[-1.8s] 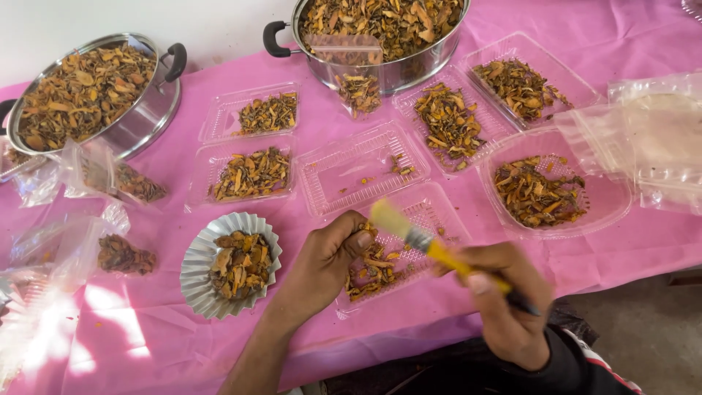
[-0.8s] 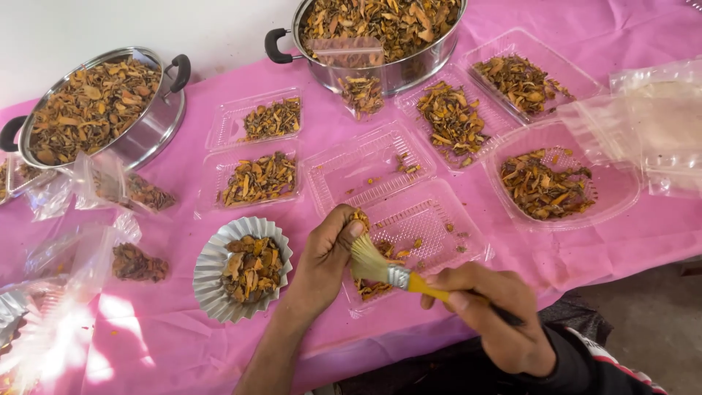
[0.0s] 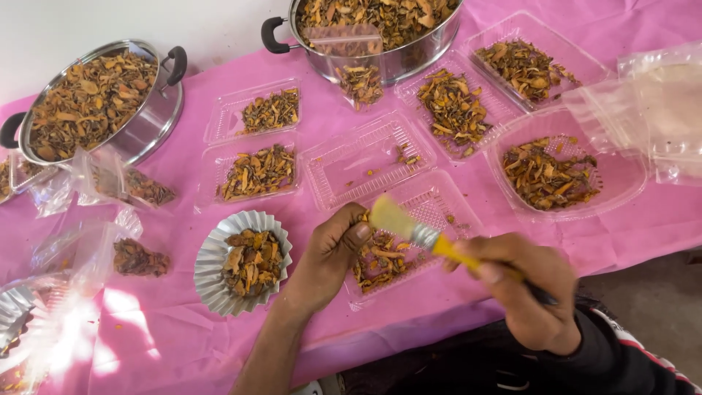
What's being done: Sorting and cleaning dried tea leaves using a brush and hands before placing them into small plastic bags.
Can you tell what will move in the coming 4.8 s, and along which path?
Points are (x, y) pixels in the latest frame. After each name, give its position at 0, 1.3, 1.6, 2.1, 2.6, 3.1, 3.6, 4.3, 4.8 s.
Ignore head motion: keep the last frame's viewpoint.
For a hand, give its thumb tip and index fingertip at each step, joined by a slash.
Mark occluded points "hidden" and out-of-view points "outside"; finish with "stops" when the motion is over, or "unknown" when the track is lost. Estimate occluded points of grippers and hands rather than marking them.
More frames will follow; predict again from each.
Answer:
yellow-handled paintbrush: (452, 251) (455, 255) (458, 258) (444, 249) (400, 278) (384, 288) (411, 274) (410, 262) (469, 241)
pinch of dried tea leaves: (366, 218) (549, 144) hidden hidden hidden hidden hidden hidden hidden
left hand: (366, 225)/(368, 240) (544, 150)/(536, 167) (556, 156)/(570, 105) (351, 256)/(331, 225) (348, 269)/(347, 239) (355, 278)/(342, 239) (352, 276)/(345, 242) (354, 277)/(354, 248) (352, 289)/(372, 278)
right hand: (488, 266)/(463, 250) (468, 264)/(452, 246) (470, 266)/(454, 247) (460, 262)/(445, 247) (404, 292)/(383, 276) (394, 312)/(375, 291) (414, 295)/(400, 273) (404, 258)/(404, 265) (486, 221)/(469, 229)

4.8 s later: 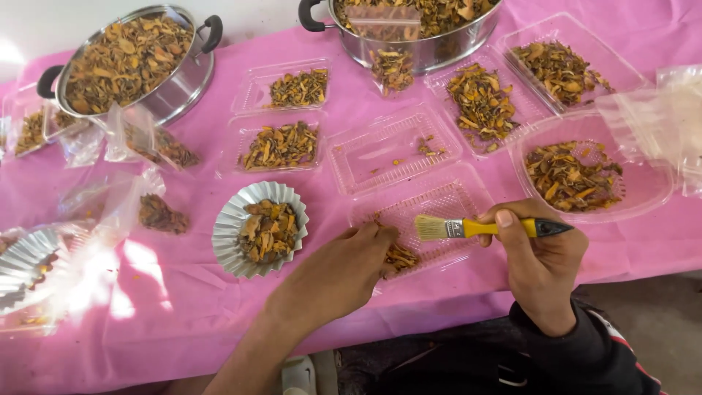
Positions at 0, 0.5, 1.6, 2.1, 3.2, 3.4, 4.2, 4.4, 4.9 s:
yellow-handled paintbrush: (485, 228) (491, 231) (483, 242) (448, 267) (489, 266) (476, 249) (457, 267) (459, 271) (465, 268)
pinch of dried tea leaves: hidden (410, 260) (382, 215) (371, 205) (386, 214) (392, 221) (470, 141) (573, 136) hidden
left hand: (362, 264)/(383, 257) (370, 278)/(394, 276) (381, 223)/(377, 242) (371, 213)/(375, 224) (387, 224)/(376, 248) (395, 232)/(389, 247) (472, 154)/(477, 153) (578, 145)/(558, 166) (514, 148)/(556, 115)
right hand: (504, 210)/(487, 217) (507, 217)/(486, 222) (514, 262)/(501, 235) (477, 272)/(459, 264) (522, 279)/(503, 257) (502, 264)/(480, 242) (470, 277)/(455, 262) (468, 280)/(455, 265) (476, 276)/(463, 261)

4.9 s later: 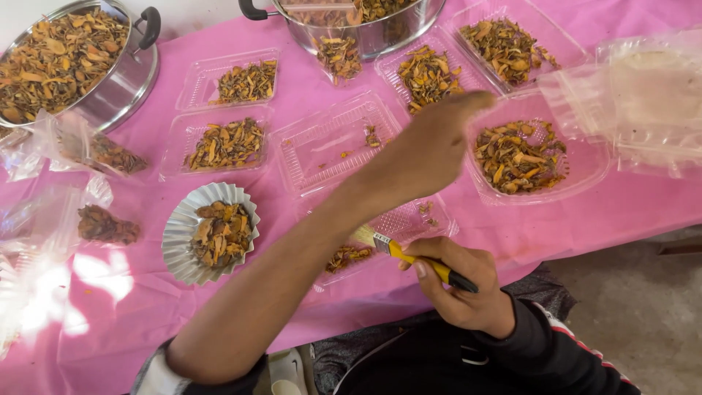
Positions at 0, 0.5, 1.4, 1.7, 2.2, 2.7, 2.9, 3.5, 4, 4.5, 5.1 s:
yellow-handled paintbrush: (410, 257) (373, 222) (395, 230) (398, 232) (399, 234) (416, 221) (434, 212) (387, 245) (415, 226) (411, 247) (383, 249)
pinch of dried tea leaves: hidden hidden hidden hidden (349, 247) (326, 215) (327, 207) (311, 184) (334, 198) (331, 206) (321, 194)
left hand: (453, 132)/(493, 96) (308, 252)/(307, 239) (294, 273)/(315, 275) (293, 277)/(324, 259) (307, 274)/(321, 270) (325, 223)/(323, 229) (322, 212)/(317, 222) (304, 195)/(310, 204) (333, 208)/(331, 218) (324, 216)/(331, 223) (318, 205)/(321, 215)
right hand: (421, 265)/(409, 250) (382, 237)/(372, 220) (410, 241)/(392, 226) (412, 241)/(394, 228) (411, 239)/(392, 231) (424, 220)/(408, 213) (468, 224)/(453, 205) (413, 253)/(396, 239) (442, 243)/(440, 220) (433, 251)/(418, 237) (404, 264)/(390, 248)

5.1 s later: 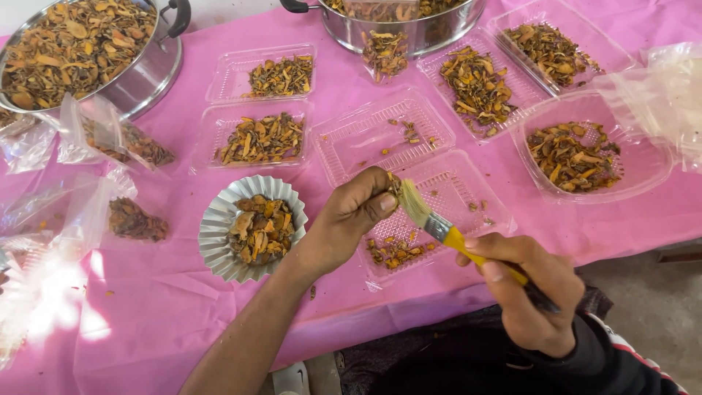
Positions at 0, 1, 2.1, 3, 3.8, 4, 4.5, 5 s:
yellow-handled paintbrush: (466, 246) (476, 246) (522, 243) (393, 269) (438, 255) (471, 234) (450, 224) (461, 232)
left hand: (393, 198)/(391, 209) (385, 189)/(385, 200) (500, 145)/(535, 102) (347, 239)/(347, 223) (353, 244)/(349, 222) (353, 245)/(349, 223) (355, 247)/(351, 222) (357, 251)/(355, 223)
right hand: (493, 261)/(474, 245) (507, 261)/(489, 246) (529, 255)/(516, 240) (407, 303)/(379, 282) (450, 281)/(428, 265) (480, 252)/(458, 238) (427, 236)/(434, 243) (443, 249)/(472, 246)

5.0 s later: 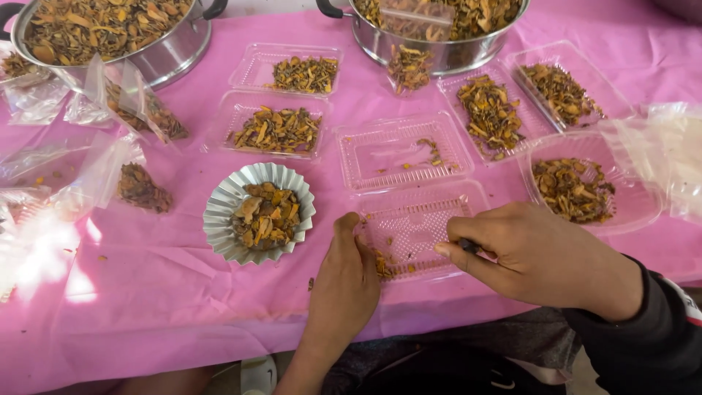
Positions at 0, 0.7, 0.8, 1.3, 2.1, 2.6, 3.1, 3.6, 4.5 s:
yellow-handled paintbrush: (465, 244) (409, 246) (413, 267) (470, 231) (463, 233) (463, 230) (493, 237) (499, 265) (451, 258)
left hand: (361, 250)/(362, 223) (364, 244)/(371, 228) (364, 239)/(370, 230) (399, 260)/(393, 255) (366, 282)/(391, 268) (381, 268)/(377, 264) (390, 251)/(395, 252) (606, 175)/(595, 167) (359, 256)/(369, 234)
right hand: (446, 257)/(474, 258) (402, 263)/(395, 248) (413, 291)/(397, 273) (476, 231)/(454, 234) (470, 235)/(449, 232) (462, 224)/(441, 225) (501, 230)/(476, 233) (513, 273)/(488, 259) (455, 279)/(442, 260)

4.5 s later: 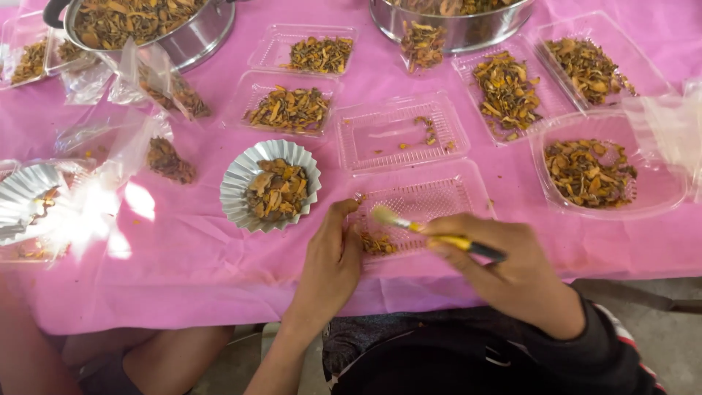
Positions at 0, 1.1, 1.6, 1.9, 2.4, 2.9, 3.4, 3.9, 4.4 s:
yellow-handled paintbrush: (434, 233) (405, 230) (445, 196) (438, 215) (439, 217) (434, 217) (438, 223) (443, 236) (447, 215)
left hand: (352, 229)/(364, 210) (354, 231)/(359, 210) (361, 227)/(363, 213) (338, 244)/(364, 232) (346, 242)/(359, 221) (349, 246)/(356, 249) (372, 171)/(378, 172) (594, 149)/(573, 159) (362, 202)/(363, 190)
right hand: (436, 252)/(426, 234) (397, 222)/(399, 238) (454, 188)/(439, 191) (452, 208)/(436, 209) (459, 206)/(444, 217) (457, 208)/(442, 218) (465, 216)/(451, 221) (466, 236)/(451, 236) (465, 234)/(453, 209)

